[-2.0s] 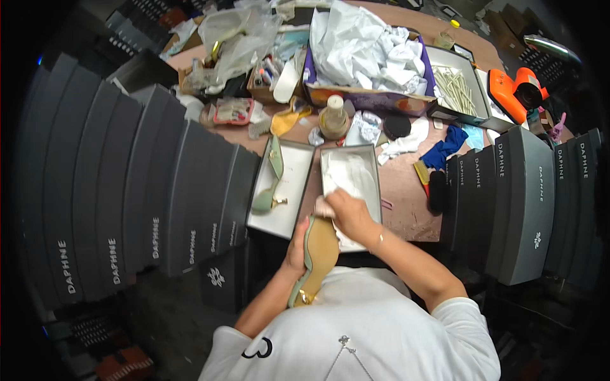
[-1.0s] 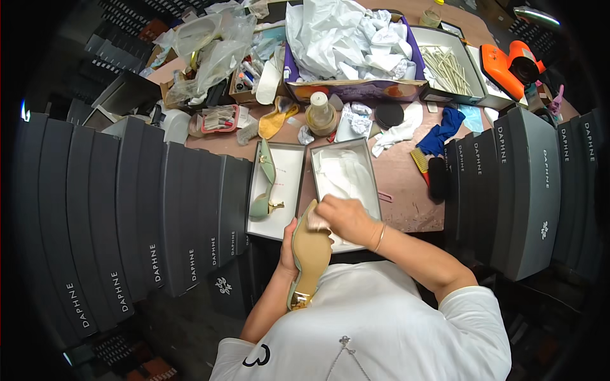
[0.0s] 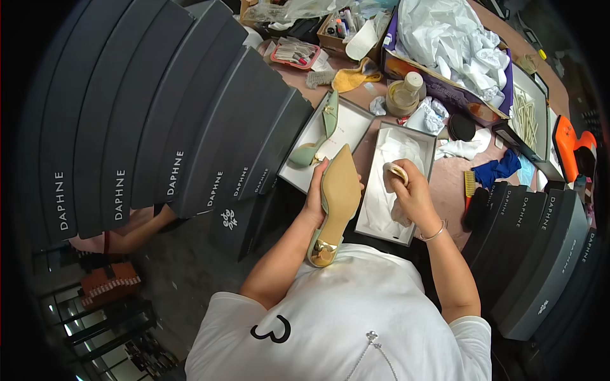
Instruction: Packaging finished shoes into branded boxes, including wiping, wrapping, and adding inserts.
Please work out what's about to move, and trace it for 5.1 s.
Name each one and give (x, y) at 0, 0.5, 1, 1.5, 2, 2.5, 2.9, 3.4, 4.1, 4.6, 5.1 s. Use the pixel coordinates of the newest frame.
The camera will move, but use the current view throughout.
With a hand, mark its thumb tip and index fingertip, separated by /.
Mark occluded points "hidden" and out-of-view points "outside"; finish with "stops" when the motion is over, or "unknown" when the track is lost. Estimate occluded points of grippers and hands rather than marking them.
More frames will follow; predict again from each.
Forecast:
green heeled shoe with gold chain: (336, 202) (346, 211) (360, 222) (359, 218) (358, 223) (360, 218) (359, 217) (364, 218) (342, 216) stops
beige wiping pad: (396, 175) (362, 213) (380, 185) (381, 192) (367, 222) (387, 165) (375, 186) (389, 164) (351, 226) (350, 215) (406, 168)
left hand: (322, 158)/(354, 170) (342, 167)/(371, 179) (359, 168)/(380, 176) (354, 167)/(376, 170) (360, 172)/(381, 172) (357, 170)/(378, 171) (359, 171)/(380, 164) (362, 172)/(380, 171) (348, 176)/(372, 184) (335, 176)/(362, 187) (331, 176)/(365, 192)
right hand: (393, 179)/(392, 171) (375, 208)/(365, 198) (387, 192)/(378, 177) (384, 201)/(374, 187) (377, 217)/(365, 204) (386, 182)/(378, 168) (379, 199)/(367, 186) (383, 177)/(378, 171) (364, 226)/(362, 213) (356, 224)/(356, 217) (409, 180)/(409, 168)

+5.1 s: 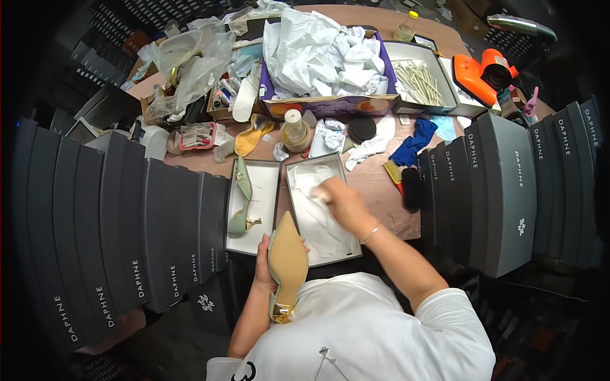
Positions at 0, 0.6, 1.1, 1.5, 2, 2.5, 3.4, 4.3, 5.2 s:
green heeled shoe with gold chain: (287, 265) (295, 215) (314, 215) (320, 221) stops
green heeled shoe with gold chain: (243, 198) (243, 198) (243, 198) (242, 192) (255, 198) (253, 204) (256, 204) (254, 203) (254, 196)
beige wiping pad: (321, 194) (373, 185) stops
large white tissue paper sheet: (303, 50) (303, 50) (303, 50) (303, 50) (303, 50) (303, 50) (303, 50) (303, 50) (293, 58)
left hand: (260, 233)/(296, 232) (275, 216)/(269, 204) (310, 247)/(304, 220) (246, 224)/(239, 210) (256, 212)/(251, 210) (252, 205)/(258, 209) (254, 208)/(260, 211) (248, 213)/(257, 219) (244, 219)/(250, 222)
right hand: (328, 203)/(323, 194) (304, 235)/(305, 205) (325, 233)/(323, 206) (328, 227)/(329, 210) (344, 150)/(333, 141) (348, 169)/(349, 162) (360, 155)/(360, 155) (339, 98)/(343, 96) (284, 72)/(274, 40)

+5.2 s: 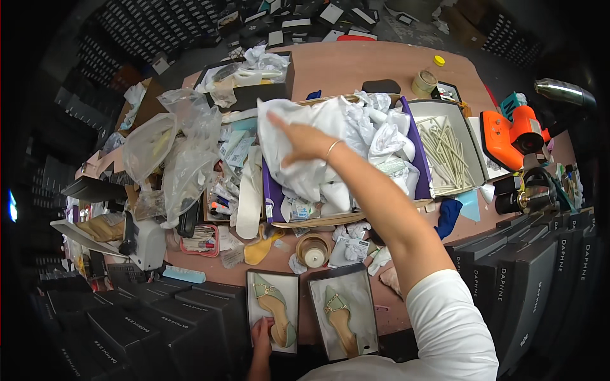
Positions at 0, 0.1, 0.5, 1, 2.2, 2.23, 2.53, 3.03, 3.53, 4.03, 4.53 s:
large white tissue paper sheet: (297, 143) (297, 157) (262, 220) (223, 166) (251, 172) (251, 172) (241, 174) (241, 181) stops
tissue-wrapped toe insert: hidden hidden hidden hidden hidden hidden hidden (394, 125) (394, 128) (408, 125) (409, 122)
white foam toe insert: hidden hidden (400, 147) (400, 147) (400, 147) (400, 147) (400, 147) (388, 153) (376, 158) (381, 161) (381, 161)
left hand: (264, 318)/(270, 317) (265, 322)/(260, 315) (263, 266)/(239, 244) (241, 209)/(229, 188) (262, 202)/(260, 202) (261, 203)/(259, 203) (258, 210)/(252, 199) (282, 204)/(277, 184) (280, 204)/(281, 191) stops
right hand: (289, 171)/(270, 122) (286, 187)/(277, 164) (258, 273)/(246, 262) (347, 230)/(346, 211) (333, 188)/(338, 168) (332, 188)/(338, 169) (328, 185)/(334, 167) (376, 150)/(386, 131) (382, 148)/(386, 134) (409, 130)/(416, 119) (413, 125)/(419, 119)

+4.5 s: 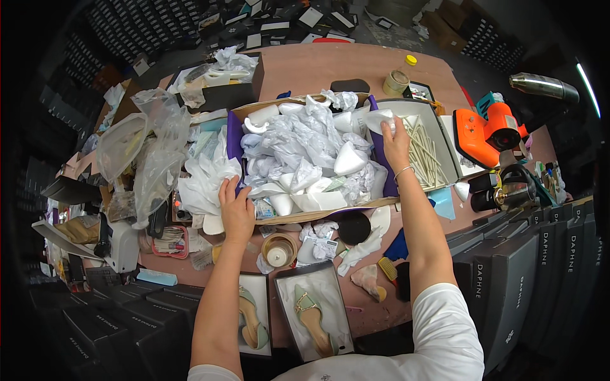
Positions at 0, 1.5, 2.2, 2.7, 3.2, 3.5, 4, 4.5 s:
tissue-wrapped toe insert: (379, 121) (359, 137) stops
white foam toe insert: (349, 159) (344, 163) (331, 203) stops
crumpled translucent wrapping paper: (305, 138) (305, 138) (294, 140) (296, 152) (284, 166) (282, 175) (284, 167) (288, 168)
right hand: (383, 124)/(390, 118) (327, 191)/(325, 167) (310, 124)/(318, 105) (284, 190)/(284, 189) (284, 159)/(281, 137) (300, 196)/(289, 178) (294, 164)/(295, 147) (325, 170)/(321, 161)

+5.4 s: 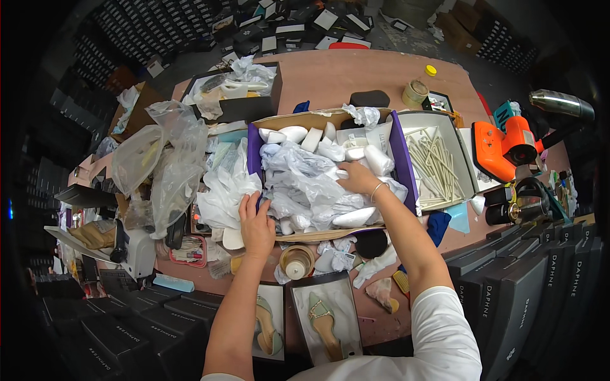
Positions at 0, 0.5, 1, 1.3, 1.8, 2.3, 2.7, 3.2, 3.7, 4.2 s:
white foam toe insert: hidden hidden hidden hidden hidden (273, 169) (298, 167) (270, 199) (280, 210) (276, 205)
crumpled translucent wrapping paper: (310, 183) (287, 195) (329, 163) (329, 170) (331, 190) stops
left hand: (266, 219)/(268, 202) (268, 218)/(268, 201) (269, 219)/(272, 207) (271, 219)/(274, 207) (274, 219)/(274, 207) (269, 219)/(272, 208) (275, 213)/(272, 202) (261, 206)/(269, 200) (274, 212)/(265, 194) (264, 212)/(263, 195)
right hand: (338, 182)/(342, 169) (295, 175)/(286, 159) (328, 178)/(327, 169) (322, 169)/(321, 162) (289, 171)/(279, 158) (289, 167)/(284, 157) (320, 182)/(319, 164) (312, 218)/(305, 193) (393, 165)/(394, 142) (401, 175)/(394, 158)

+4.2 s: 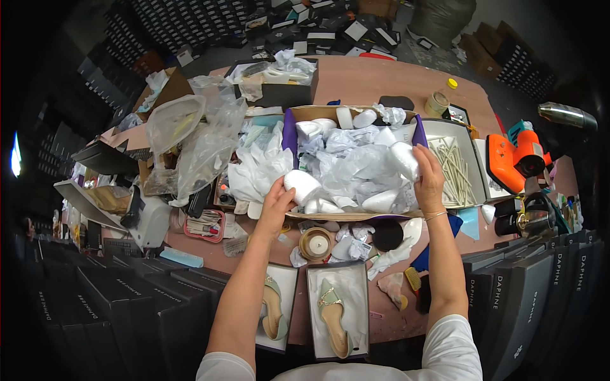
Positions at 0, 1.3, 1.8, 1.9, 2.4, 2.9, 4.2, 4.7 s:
white foam toe insert: (302, 186) (307, 198) (307, 196) (295, 189) (302, 327) (335, 352) stops
white foam toe insert: hidden hidden (399, 176) (399, 197) (372, 311) (331, 308) (327, 295) (323, 299)
left hand: (291, 190)/(290, 176) (302, 199)/(298, 185) (299, 195)/(297, 181) (284, 189)/(285, 176) (290, 324)/(299, 311) (340, 349)/(340, 336) stops
right hand: (420, 168)/(415, 149) (398, 181)/(398, 175) (409, 165)/(401, 157) (409, 183)/(400, 172) (378, 310)/(377, 289) (341, 315)/(335, 302) (325, 306)/(326, 277) (323, 303)/(318, 279)

